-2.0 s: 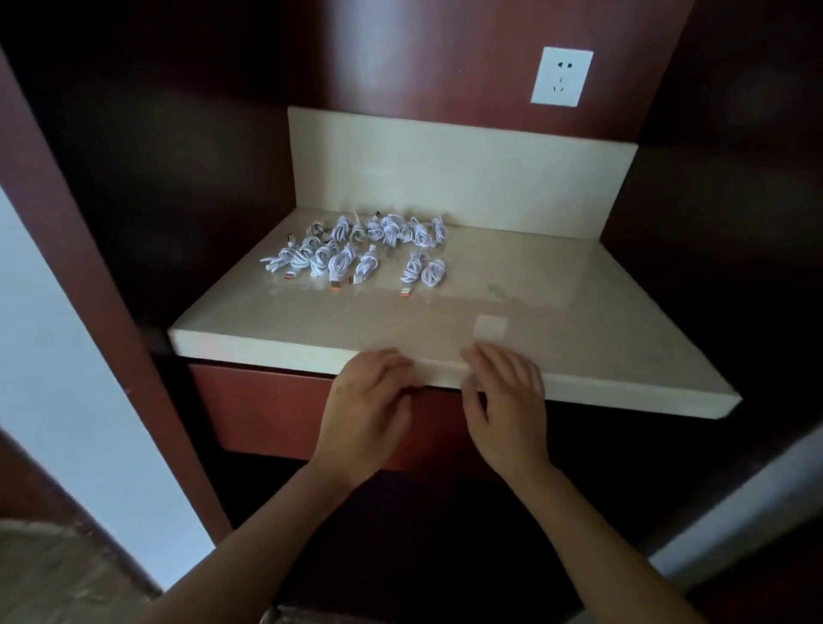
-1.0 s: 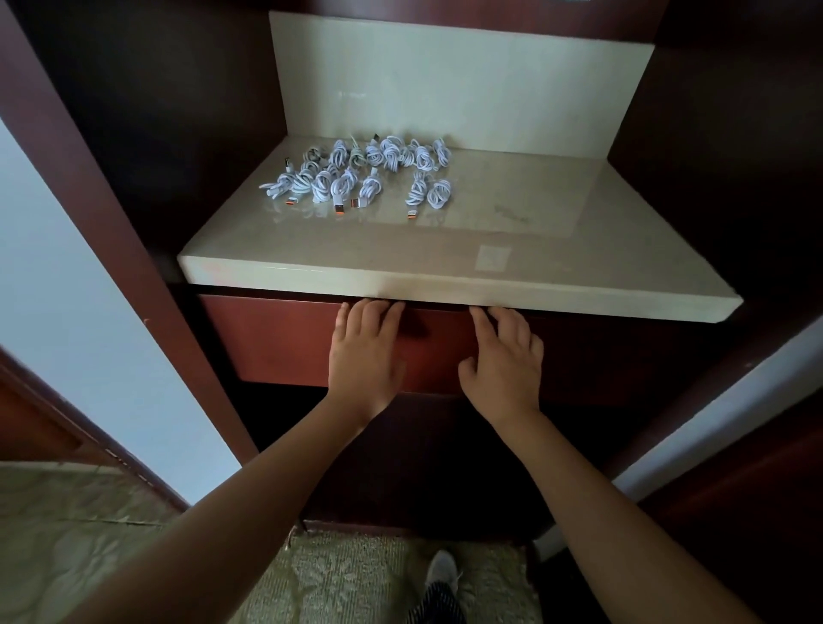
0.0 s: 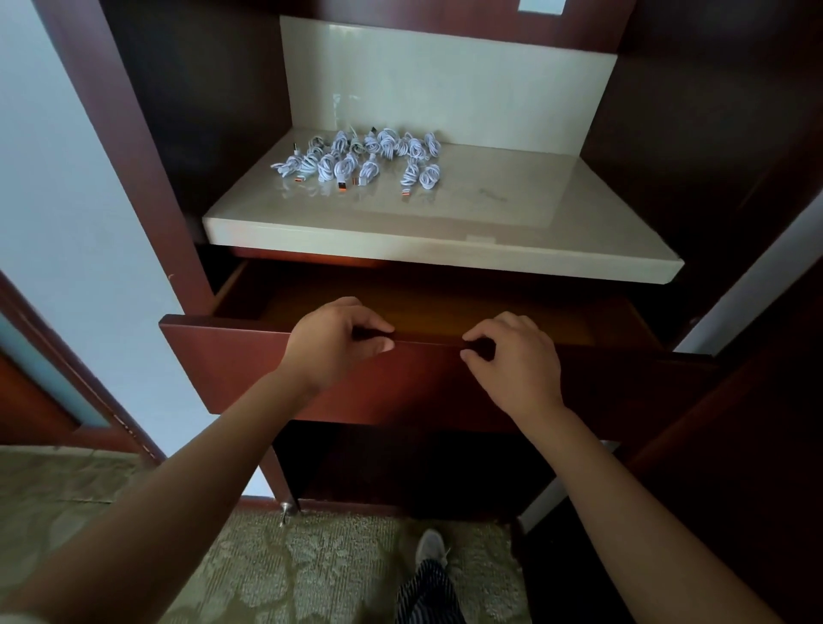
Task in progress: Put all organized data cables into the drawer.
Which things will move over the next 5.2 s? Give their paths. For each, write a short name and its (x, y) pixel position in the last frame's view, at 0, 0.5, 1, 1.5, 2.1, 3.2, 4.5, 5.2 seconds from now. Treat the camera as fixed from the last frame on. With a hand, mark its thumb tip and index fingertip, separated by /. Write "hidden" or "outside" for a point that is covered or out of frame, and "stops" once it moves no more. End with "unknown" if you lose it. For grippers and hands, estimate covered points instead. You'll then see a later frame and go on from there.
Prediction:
red-brown wooden drawer: (435, 345) (432, 360) (397, 362) stops
coiled white data cable: (409, 175) (409, 175) (409, 175) (409, 175) (412, 172) (348, 183) (286, 303) (285, 314)
coiled white data cable: (430, 176) (430, 176) (430, 176) (430, 176) (428, 172) (367, 208) (302, 321) (298, 322)
left hand: (393, 343)/(392, 330) (391, 377)/(385, 362) (403, 284)/(399, 284) (402, 207)/(401, 202) (415, 179)/(412, 163) (354, 225)/(353, 202) (285, 326)/(280, 297) (278, 335)/(275, 297)
right hand: (463, 347)/(465, 335) (464, 373)/(467, 362) (441, 292)/(444, 271) (441, 205)/(441, 194) (427, 186)/(431, 158) (358, 234)/(361, 188) (306, 340)/(298, 317) (309, 344)/(302, 310)

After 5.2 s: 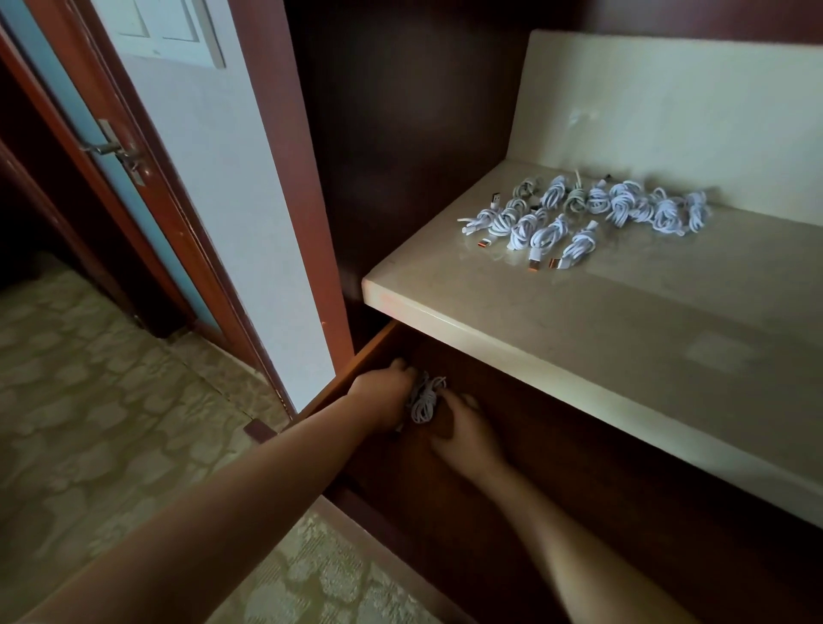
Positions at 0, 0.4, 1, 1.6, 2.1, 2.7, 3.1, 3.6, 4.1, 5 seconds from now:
coiled white data cable: (415, 394) (404, 405) (383, 424) stops
coiled white data cable: (427, 403) (402, 434) stops
coiled white data cable: (548, 238) (548, 238) (548, 238) (556, 239) (562, 239) (537, 314) (465, 432) (448, 440) (436, 444) (423, 439)
coiled white data cable: (577, 247) (577, 247) (577, 247) (575, 251) (589, 252) (557, 327) (487, 446) (473, 459) (464, 459) (443, 461)
left hand: (401, 412)/(415, 364) (400, 439)/(407, 399) (492, 319)/(504, 309) (555, 245)/(559, 218) (559, 242)/(551, 237) (528, 336)/(531, 329) (455, 466)/(463, 463) (450, 451)/(455, 451) (443, 454)/(454, 434) (457, 345)/(459, 346)
right hand: (430, 435)/(438, 387) (432, 464)/(439, 415) (536, 349)/(528, 322) (580, 265)/(584, 235) (579, 245)/(581, 238) (563, 332)/(585, 328) (490, 453)/(501, 455) (475, 454)/(484, 458) (462, 458)/(473, 459) (494, 370)/(487, 366)

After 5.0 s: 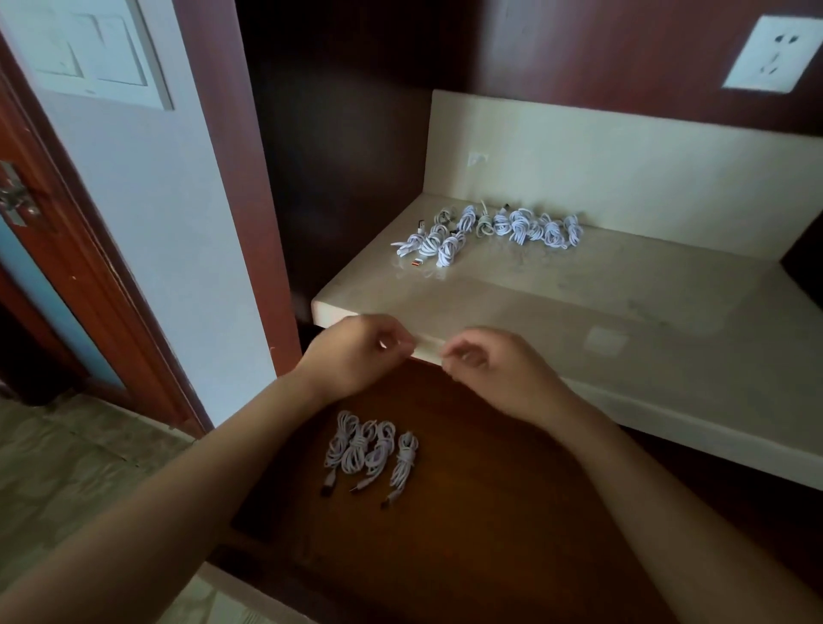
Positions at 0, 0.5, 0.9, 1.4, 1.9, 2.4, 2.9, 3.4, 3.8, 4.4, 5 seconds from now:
coiled white data cable: (410, 243) (410, 243) (418, 235) (409, 248) (403, 244) (422, 263) (445, 398) (442, 459) (438, 457) (435, 475) (435, 475)
coiled white data cable: (449, 250) (449, 250) (448, 249) (457, 258) (470, 257) (481, 283) (493, 414) (486, 477) (467, 477) (452, 483) (457, 476)
left hand: (410, 346)/(411, 347) (418, 265)/(419, 238) (420, 258)/(417, 235) (405, 253)/(394, 251) (403, 252)/(393, 247) (428, 275)/(414, 262) (451, 416)/(443, 404) (446, 472)/(442, 452) (445, 467)/(432, 448) (438, 445)/(424, 450) (449, 301)/(447, 303)
right hand: (444, 361)/(438, 359) (458, 274)/(457, 249) (441, 267)/(453, 227) (450, 263)/(455, 254) (469, 258)/(478, 255) (481, 281)/(499, 277) (492, 419)/(513, 416) (485, 483)/(499, 477) (468, 479)/(479, 474) (468, 497)/(453, 471) (498, 335)/(481, 323)

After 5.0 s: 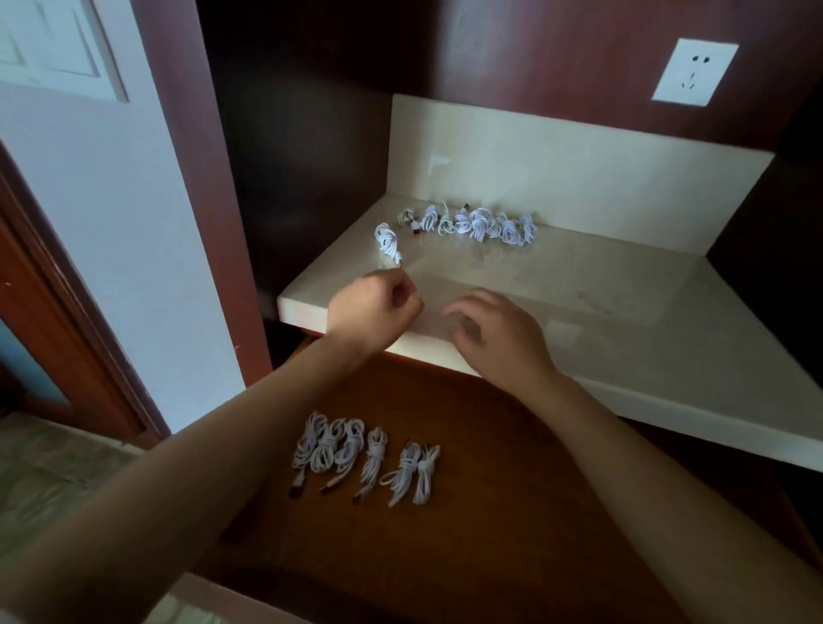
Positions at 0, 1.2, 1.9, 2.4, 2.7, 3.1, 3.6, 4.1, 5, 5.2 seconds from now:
coiled white data cable: (387, 242) (377, 242) (396, 230) (444, 288) (453, 361) (456, 433) (455, 460) (447, 460) (449, 472) (449, 472)
coiled off-white data cable: (406, 217) (402, 223) (424, 221) (486, 299) (501, 369) (495, 451) (489, 477) (480, 480) stops
left hand: (414, 293)/(411, 295) (390, 246)/(379, 228) (395, 234)/(392, 228) (436, 304)/(436, 290) (457, 383)/(450, 374) (466, 457)/(464, 446) (471, 470)/(463, 453) (463, 480)/(453, 470) (474, 384)/(474, 386) (469, 328)/(470, 329)
right hand: (460, 323)/(444, 313) (396, 227)/(396, 208) (423, 228)/(420, 220) (479, 307)/(484, 295) (499, 395)/(502, 386) (494, 477)/(497, 473) (493, 502)/(486, 473) (492, 526)/(483, 480) (520, 402)/(505, 391) (527, 337)/(516, 328)

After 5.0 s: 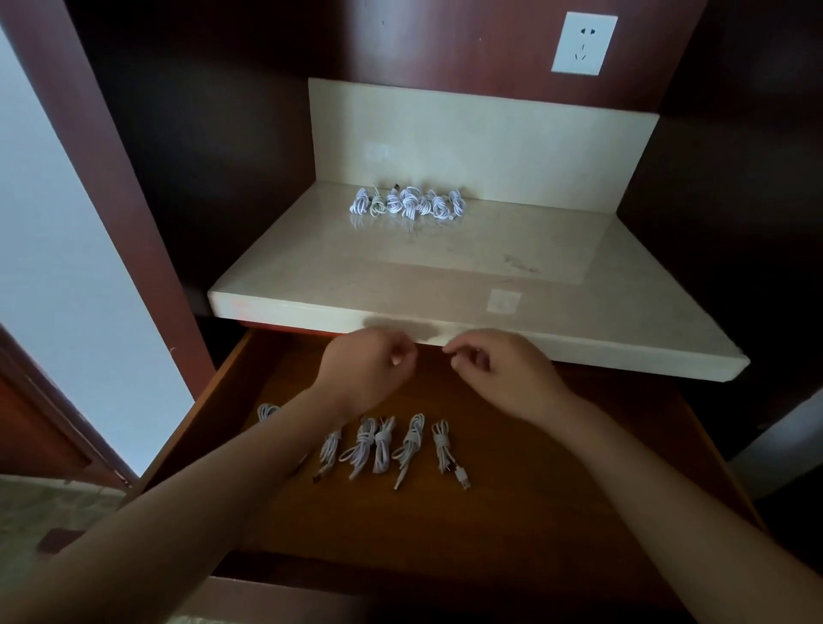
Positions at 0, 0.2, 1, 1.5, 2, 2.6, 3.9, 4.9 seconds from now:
coiled white data cable: (360, 201) (360, 201) (360, 201) (361, 196) (351, 201) (369, 232) (467, 406) (447, 439)
coiled white data cable: (410, 202) (410, 202) (410, 202) (409, 201) (409, 210) (429, 242) (495, 395) (473, 447)
left hand: (413, 348)/(414, 351) (402, 296)/(404, 297) (371, 229)/(370, 210) (367, 213)/(365, 195) (365, 212)/(356, 213) (380, 243)/(382, 228) (476, 428)/(486, 414) (454, 456)/(468, 445)
right hand: (455, 357)/(441, 349) (455, 298)/(445, 291) (419, 226)/(415, 200) (403, 219)/(399, 201) (409, 217)/(405, 219) (434, 246)/(425, 241) (503, 410)/(491, 396) (477, 487)/(464, 448)

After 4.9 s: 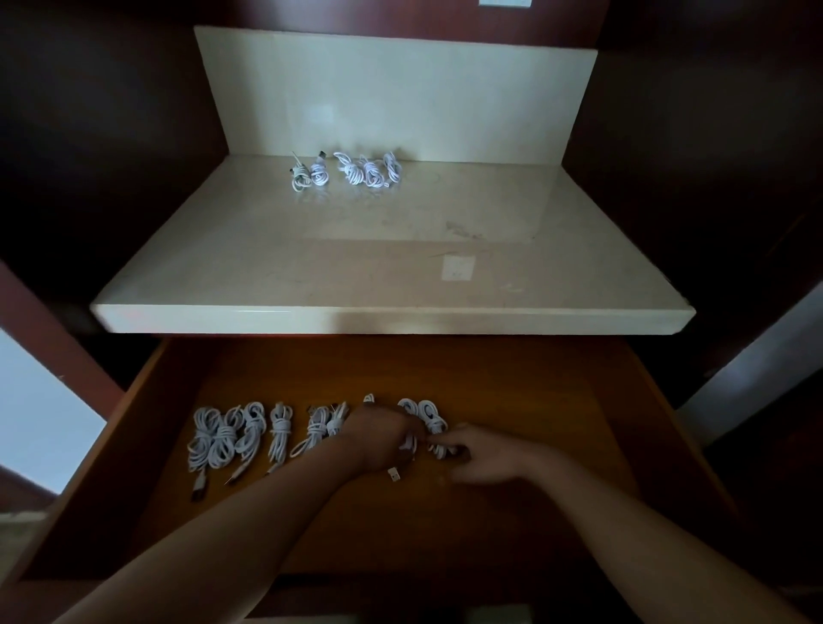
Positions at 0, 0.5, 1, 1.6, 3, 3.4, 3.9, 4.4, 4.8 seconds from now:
coiled white data cable: (435, 426) (451, 419) stops
coiled off-white data cable: (300, 176) (300, 176) (300, 176) (300, 176) (306, 176) (343, 219) (404, 333) (427, 398) (459, 397)
coiled white data cable: (351, 170) (351, 170) (351, 170) (351, 170) (356, 190) (403, 229) (466, 338) (475, 392) (512, 395)
left hand: (412, 444)/(427, 430) (403, 407)/(405, 393) (335, 258)/(337, 242) (320, 201)/(311, 171) (308, 187)/(301, 187) (344, 227)/(330, 238) (405, 347)/(390, 356) (427, 410)/(412, 423) (461, 408)/(451, 413)
right hand: (437, 474)/(422, 433) (446, 409)/(436, 391) (410, 261)/(405, 242) (380, 196)/(374, 173) (355, 198)/(363, 197) (402, 244)/(417, 248) (468, 364)/(491, 374) (476, 416)/(498, 429) (517, 416)/(537, 425)

